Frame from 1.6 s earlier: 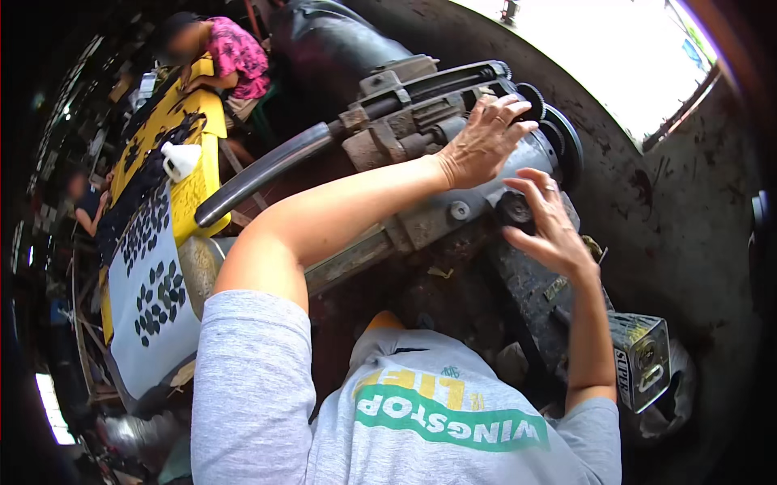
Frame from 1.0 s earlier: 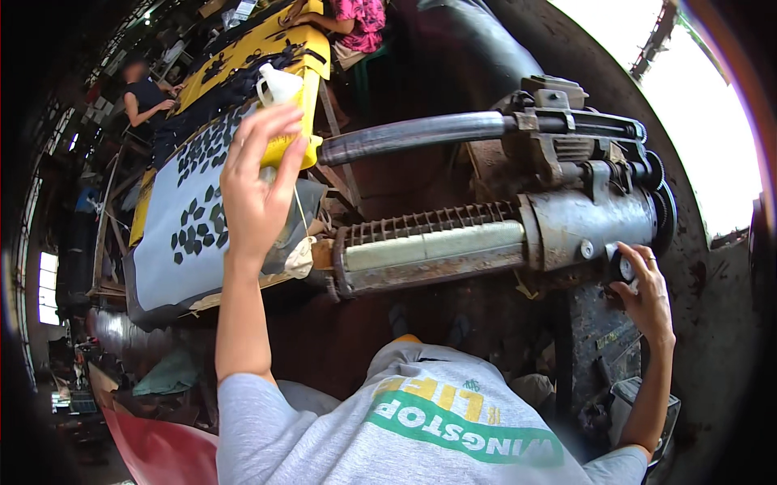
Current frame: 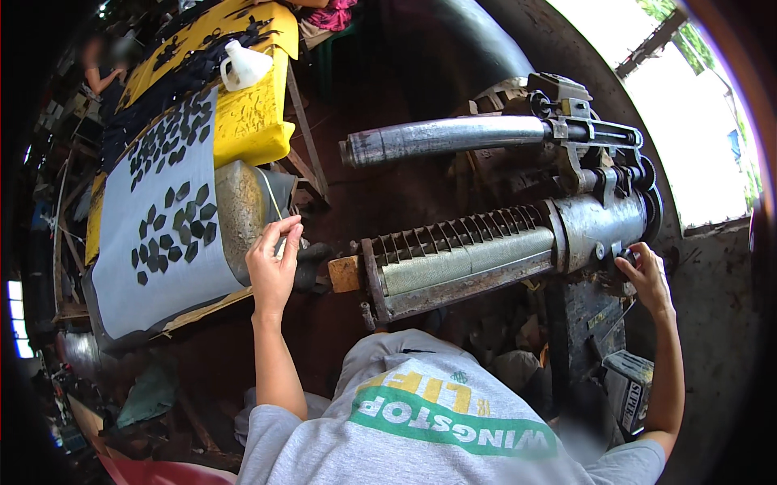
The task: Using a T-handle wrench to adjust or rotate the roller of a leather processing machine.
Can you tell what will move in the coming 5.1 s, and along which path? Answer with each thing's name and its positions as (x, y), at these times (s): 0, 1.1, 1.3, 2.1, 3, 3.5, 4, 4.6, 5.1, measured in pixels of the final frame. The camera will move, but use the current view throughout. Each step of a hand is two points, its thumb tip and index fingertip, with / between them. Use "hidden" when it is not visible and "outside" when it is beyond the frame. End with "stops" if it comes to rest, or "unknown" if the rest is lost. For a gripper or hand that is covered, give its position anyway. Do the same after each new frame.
T-handle wrench: hidden hidden hidden hidden hidden (602, 324) (591, 342) stops
left hand: (299, 229)/(298, 222) (297, 234)/(297, 225) (297, 229)/(296, 220) (291, 241)/(289, 233) (281, 217)/(261, 192) (256, 202)/(250, 184) (360, 272)/(353, 248) (398, 319)/(365, 235) (403, 319)/(364, 243)
right hand: (620, 263)/(633, 251) (623, 244)/(632, 242) (616, 273)/(625, 247) (628, 258)/(632, 240) (615, 243)/(630, 242) (597, 331)/(608, 329) (587, 347)/(597, 339) (591, 331)/(596, 336) (588, 334)/(595, 337)

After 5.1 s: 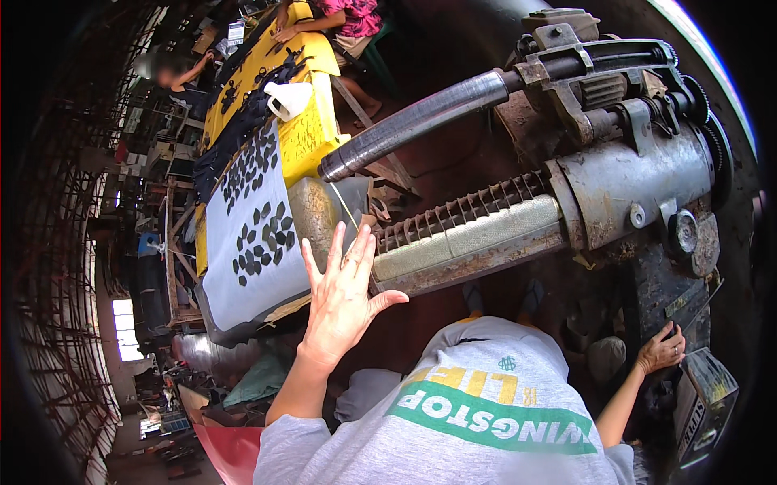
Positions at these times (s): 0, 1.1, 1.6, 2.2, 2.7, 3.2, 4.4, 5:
T-handle wrench: (671, 332) (686, 339) (729, 390) hidden (324, 169) (361, 227) (320, 182) (292, 179)
left hand: (407, 302)/(371, 237) (368, 299)/(365, 261) (400, 307)/(381, 248) (348, 276)/(350, 225) (359, 244)/(356, 218) (370, 256)/(370, 240) (356, 239)/(363, 232) (353, 236)/(343, 224)
right hand: (672, 322)/(681, 327) (683, 344)/(693, 335) unknown

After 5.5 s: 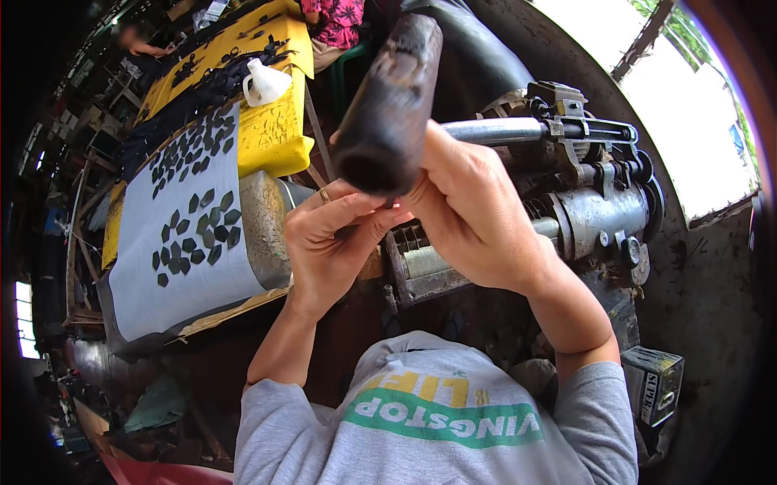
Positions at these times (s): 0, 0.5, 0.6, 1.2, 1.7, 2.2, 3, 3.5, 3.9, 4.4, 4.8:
T-handle wrench: (388, 112) (405, 142) (405, 147) (389, 152) (354, 162) (372, 168) (387, 157) (411, 180) (381, 158) (379, 154) (403, 150)
left hand: (400, 217)/(398, 195) (412, 232)/(414, 216) (407, 233)/(415, 216) (403, 234)/(412, 219) (393, 249)/(395, 228) (406, 244)/(406, 225) (407, 243)/(411, 244) (413, 245)/(425, 238) (414, 251)/(418, 237) (415, 241)/(420, 234) (418, 239)/(424, 231)
right hand: (385, 177)/(405, 164) (410, 198)/(425, 188) (413, 205)/(425, 193) (411, 213)/(407, 188) (389, 214)/(379, 189) (403, 215)/(396, 194) (403, 217)/(411, 202) (403, 227)/(396, 205) (386, 217)/(402, 201) (405, 208)/(409, 190) (410, 209)/(407, 191)

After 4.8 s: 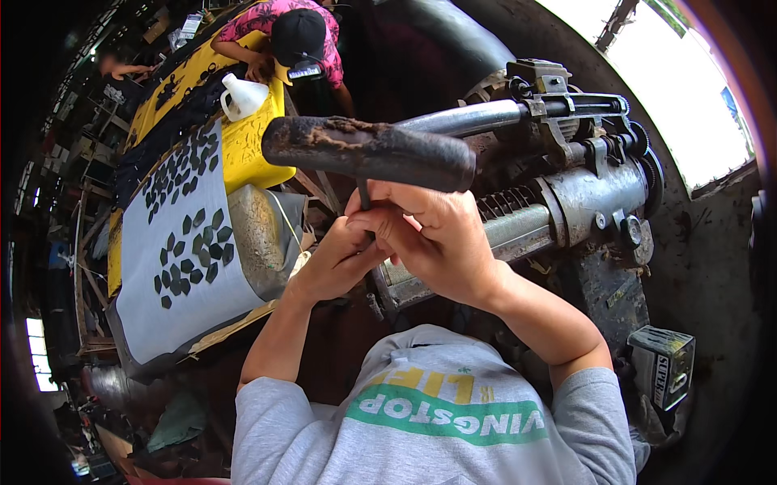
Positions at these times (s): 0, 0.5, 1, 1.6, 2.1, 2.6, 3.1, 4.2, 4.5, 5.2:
T-handle wrench: (364, 156) (375, 148) (390, 140) (393, 170) (399, 180) (409, 160) (437, 145) (400, 145) (420, 133) (488, 114)
left hand: (392, 245)/(399, 235) (368, 221)/(396, 217) (366, 220)/(385, 208) (373, 240)/(396, 222) (368, 231)/(403, 224) (381, 238)/(395, 236) (393, 232)/(387, 225) (388, 233)/(397, 219) (387, 226)/(390, 222) (416, 198)/(427, 230)
right hand: (375, 218)/(368, 200) (371, 217)/(384, 195) (377, 218)/(385, 202) (390, 232)/(393, 215) (390, 238)/(384, 227) (381, 234)/(379, 219) (387, 214)/(405, 204) (387, 210)/(381, 207) (381, 209)/(391, 201) (435, 180)/(429, 186)

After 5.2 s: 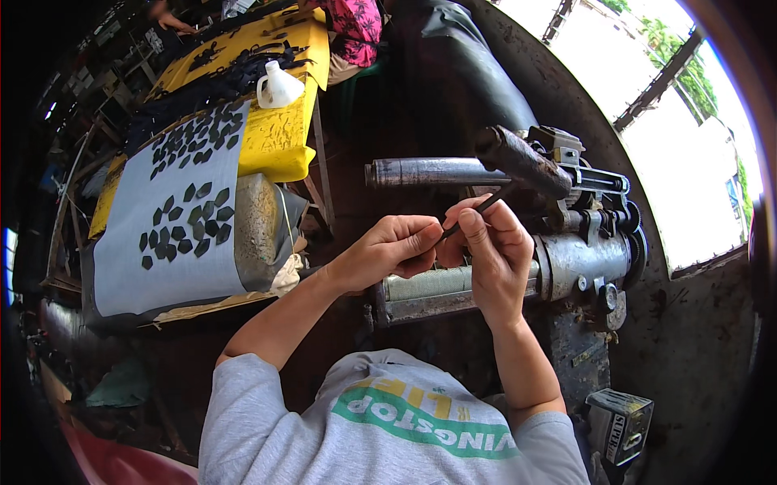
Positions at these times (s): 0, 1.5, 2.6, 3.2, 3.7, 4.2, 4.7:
T-handle wrench: (517, 172) (519, 173) (523, 169) (524, 176) (530, 185) (524, 181) (532, 191)
left hand: (438, 228)/(437, 258) (454, 220)/(457, 248) (446, 234)/(446, 255) (445, 242)/(446, 249) (447, 259)/(449, 265) (435, 265)/(437, 252) (441, 280)/(448, 263)
right hand: (461, 216)/(453, 220) (472, 200)/(461, 203) (476, 200)/(466, 209) (472, 212)/(468, 216) (479, 224)/(469, 224) (471, 217)/(463, 215) (471, 226)/(466, 230)

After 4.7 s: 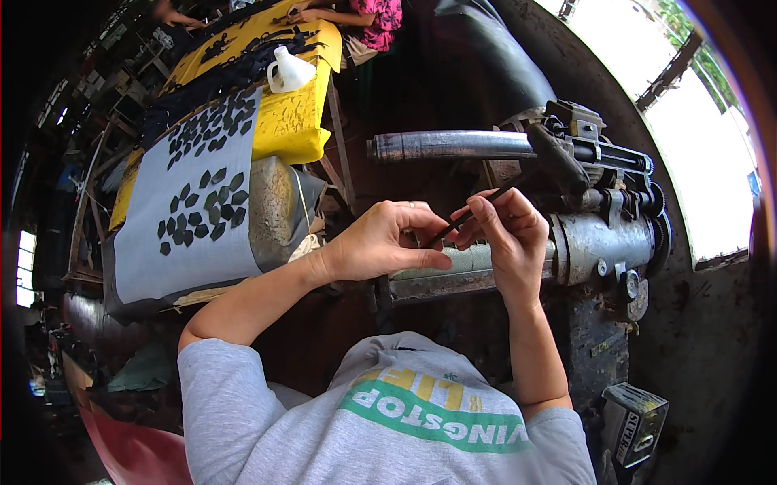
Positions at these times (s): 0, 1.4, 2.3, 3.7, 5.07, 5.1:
T-handle wrench: (544, 164) (553, 170) (539, 145) (516, 397) (462, 405) (460, 406)
left hand: (447, 258)/(456, 241) (448, 257)/(454, 253) (446, 213)/(454, 242) (477, 357)/(486, 335) (433, 369)/(430, 350) (434, 370)/(431, 350)
right hand: (477, 201)/(473, 205) (486, 212)/(472, 209) (478, 184)/(470, 186) (582, 347)/(579, 326) (483, 409)/(494, 373) (479, 422)/(516, 380)

